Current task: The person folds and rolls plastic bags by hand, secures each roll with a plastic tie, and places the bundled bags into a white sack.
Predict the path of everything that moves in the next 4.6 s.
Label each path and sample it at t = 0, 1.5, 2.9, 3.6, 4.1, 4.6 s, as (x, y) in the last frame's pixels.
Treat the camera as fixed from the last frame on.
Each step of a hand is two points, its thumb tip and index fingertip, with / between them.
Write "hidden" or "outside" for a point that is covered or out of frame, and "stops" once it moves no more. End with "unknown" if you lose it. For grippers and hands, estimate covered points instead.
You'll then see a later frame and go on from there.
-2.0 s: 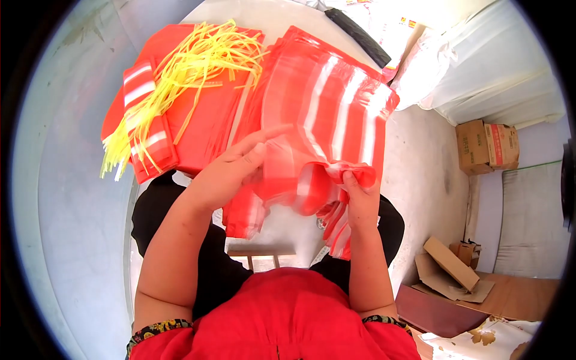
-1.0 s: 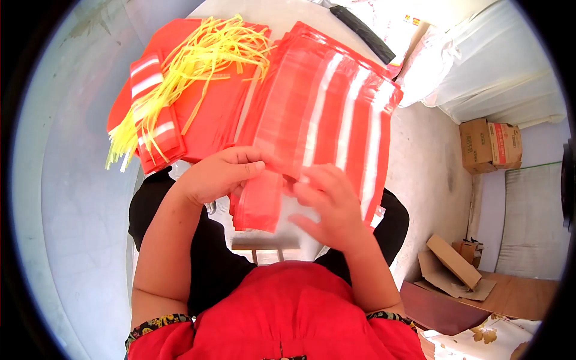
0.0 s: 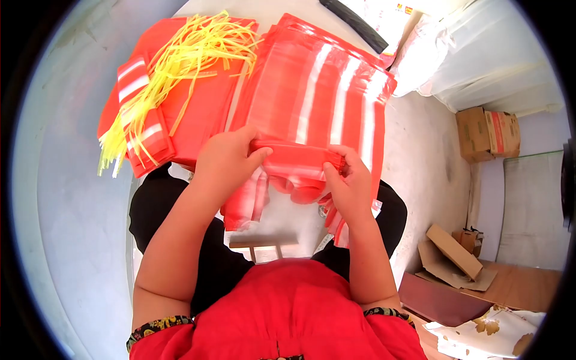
bunch of red-and-white striped plastic bags: (315, 112) (326, 113) (336, 121) (334, 116) (326, 112) (326, 110)
left hand: (265, 153)/(254, 143) (303, 182)/(315, 168) (312, 161)/(310, 159) (299, 184)/(317, 178) stops
right hand: (327, 164)/(331, 149) (330, 182)/(325, 168) (386, 177)/(396, 155) (370, 195)/(363, 181) (346, 173)/(339, 152) (330, 161)/(324, 142)

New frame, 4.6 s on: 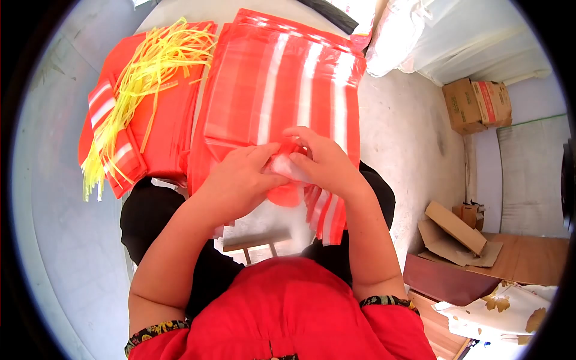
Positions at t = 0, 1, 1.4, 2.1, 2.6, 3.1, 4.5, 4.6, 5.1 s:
bunch of red-and-white striped plastic bags: (284, 102) (285, 96) (286, 96) (285, 98) (284, 114) (284, 125) (297, 136) stops
left hand: (269, 184)/(283, 176) (277, 171)/(274, 167) (279, 165)/(280, 151) (250, 167)/(266, 146) (221, 149)/(213, 143) (225, 132)/(214, 131) (215, 133)/(212, 132) (218, 127)/(214, 124) (224, 117)/(215, 105)
right hand: (295, 155)/(288, 135) (305, 158)/(299, 140) (298, 185)/(291, 167) (315, 170)/(297, 152) (308, 138)/(300, 133) (336, 178)/(337, 159) (364, 156)/(362, 150) (364, 155)/(359, 150) (355, 159)/(356, 145)

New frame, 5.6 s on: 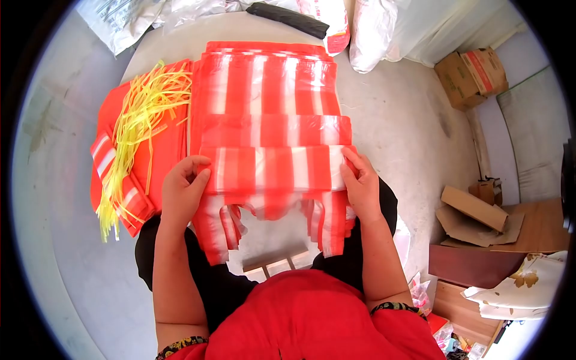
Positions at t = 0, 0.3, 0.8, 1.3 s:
left hand: (205, 171)/(206, 162) (212, 174)/(208, 167) (227, 197)/(232, 163) (206, 190)/(221, 165)
right hand: (344, 166)/(342, 151) (337, 171)/(341, 154) (315, 196)/(312, 157) (343, 185)/(326, 159)

